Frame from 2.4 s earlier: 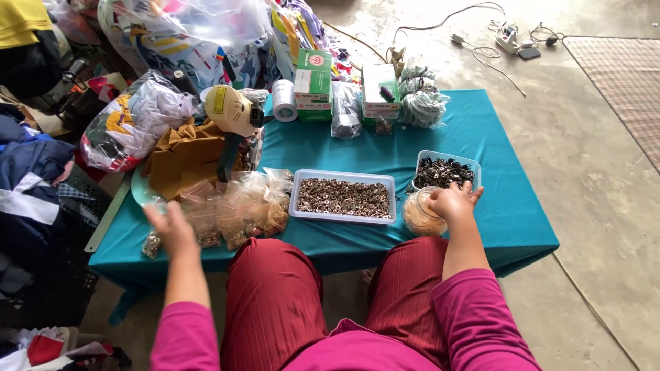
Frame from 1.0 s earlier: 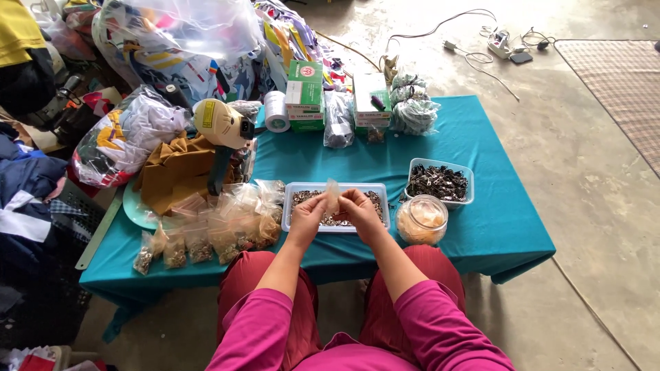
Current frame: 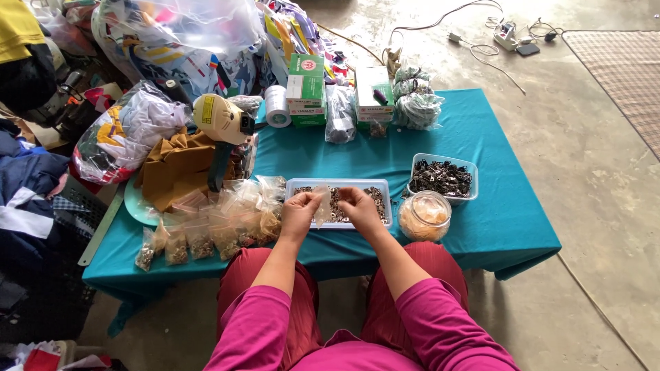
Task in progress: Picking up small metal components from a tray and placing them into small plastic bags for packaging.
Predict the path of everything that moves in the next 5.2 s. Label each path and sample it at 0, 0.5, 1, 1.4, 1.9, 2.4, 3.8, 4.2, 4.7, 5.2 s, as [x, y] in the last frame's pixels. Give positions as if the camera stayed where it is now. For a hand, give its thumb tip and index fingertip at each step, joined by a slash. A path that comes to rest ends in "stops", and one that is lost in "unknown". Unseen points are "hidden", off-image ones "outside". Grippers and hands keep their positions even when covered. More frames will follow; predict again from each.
small clear zip bag: [322, 204] [333, 212] [323, 236] [323, 245] [314, 205] [310, 199] [323, 195] [326, 197] stops
left hand: [323, 196]/[323, 199] [334, 210]/[334, 209] [339, 217]/[345, 216] [341, 238]/[342, 231] [318, 192]/[315, 179] [315, 187]/[305, 172] [333, 201]/[322, 183] [337, 204]/[328, 186] stops
right hand: [337, 203]/[337, 191] [338, 210]/[335, 206] [338, 223]/[332, 226] [336, 214]/[337, 239] [352, 204]/[356, 192] [340, 220]/[341, 201] [347, 191]/[344, 178] [344, 190]/[341, 175] [341, 190]/[341, 175] [340, 198]/[336, 180]

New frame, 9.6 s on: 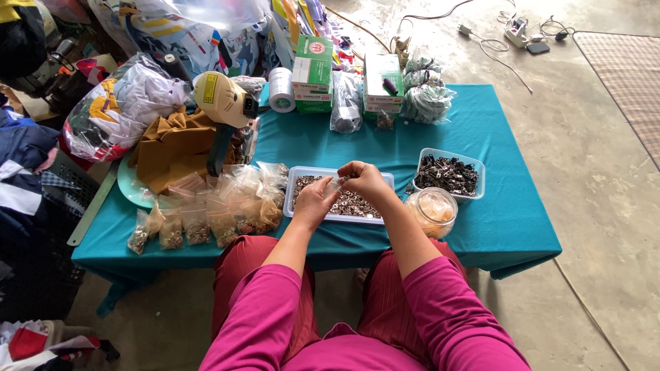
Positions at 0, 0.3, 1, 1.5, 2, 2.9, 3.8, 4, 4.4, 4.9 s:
small clear zip bag: [332, 187] [332, 187] [333, 187] [333, 186] [332, 187] [317, 182] [315, 182] [322, 184] [330, 188] [330, 189]
left hand: [340, 192]/[333, 178] [339, 192]/[332, 178] [340, 191]/[332, 179] [339, 192]/[333, 179] [339, 191]/[333, 178] [330, 181]/[321, 169] [327, 180]/[317, 169] [332, 186]/[322, 173] [337, 194]/[331, 179] [337, 196]/[332, 182]
right hand: [341, 187]/[337, 171] [344, 188]/[337, 172] [344, 185]/[335, 172] [343, 183]/[331, 171] [355, 156]/[329, 157] [342, 210]/[335, 199] [349, 188]/[343, 177] [351, 189]/[343, 170] [345, 182]/[343, 170] [342, 188]/[334, 175]

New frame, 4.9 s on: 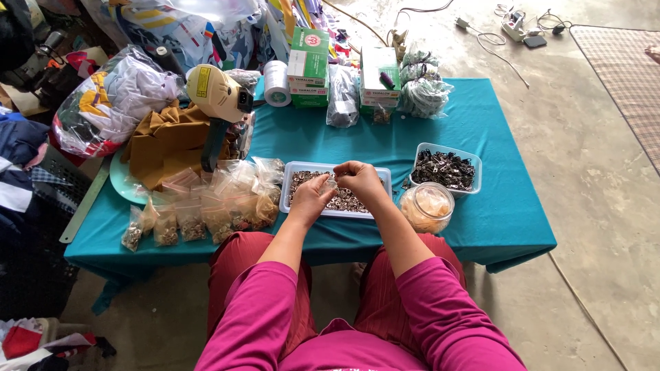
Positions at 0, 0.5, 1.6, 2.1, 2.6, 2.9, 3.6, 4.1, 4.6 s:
left hand: [335, 191]/[329, 177] [334, 192]/[330, 177] [334, 191]/[330, 178] [333, 192]/[331, 178] [332, 192]/[330, 177] [332, 192]/[330, 178] [333, 190]/[329, 176] [334, 179]/[330, 167] [336, 202]/[343, 189]
right hand: [339, 183]/[332, 170] [339, 181]/[331, 171] [342, 182]/[330, 174] [343, 181]/[328, 173] [341, 182]/[328, 175] [340, 181]/[328, 175] [353, 183]/[334, 177] [335, 184]/[336, 181] [333, 172]/[339, 151]

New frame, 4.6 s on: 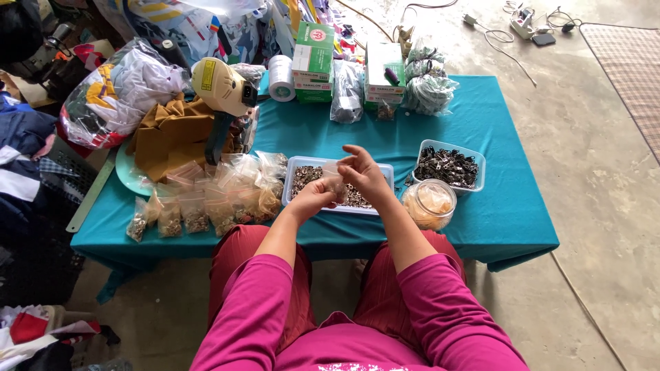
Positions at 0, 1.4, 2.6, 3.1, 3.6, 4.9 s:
small clear zip bag: [334, 182] [138, 226] [137, 220] stops
small clear zip bag: hidden hidden hidden [421, 167] [328, 193] [335, 195]
left hand: [338, 198]/[346, 184] [148, 224]/[146, 223] [226, 200]/[222, 184] [296, 201]/[299, 186] [320, 191]/[327, 186] [335, 213]/[335, 207]
right hand: [337, 168]/[343, 147] [359, 225]/[354, 219] [443, 196]/[443, 194] [428, 184]/[433, 178] [344, 206]/[340, 204] [351, 181]/[348, 185]

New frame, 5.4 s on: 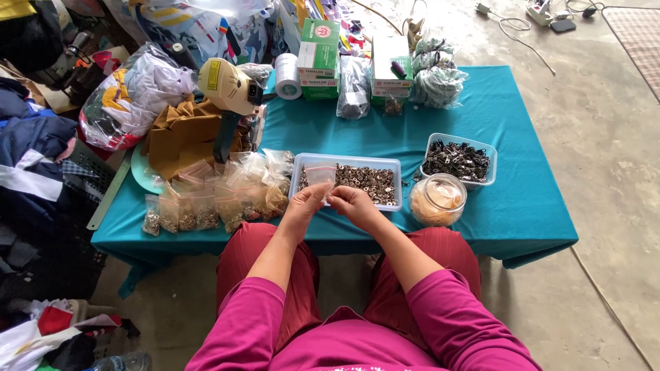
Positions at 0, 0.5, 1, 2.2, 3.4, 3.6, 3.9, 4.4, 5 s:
small clear zip bag: [321, 178] [316, 184] [325, 189] [338, 204] [325, 242] [316, 215] [303, 176] [311, 182] [324, 175]
left hand: [325, 188]/[330, 185] [311, 181]/[317, 178] [317, 185]/[322, 181] [342, 203]/[348, 200] [343, 238]/[343, 234] [331, 197]/[333, 187] [302, 158]/[297, 146] [309, 164]/[306, 156] [331, 177]/[320, 153]
right hand: [328, 199]/[328, 200] [333, 205]/[334, 209] [332, 193]/[332, 176] [342, 203]/[338, 206] [344, 211]/[339, 233] [350, 169]/[345, 169] [321, 195]/[313, 188] [344, 196]/[343, 194] [321, 187]/[324, 174]

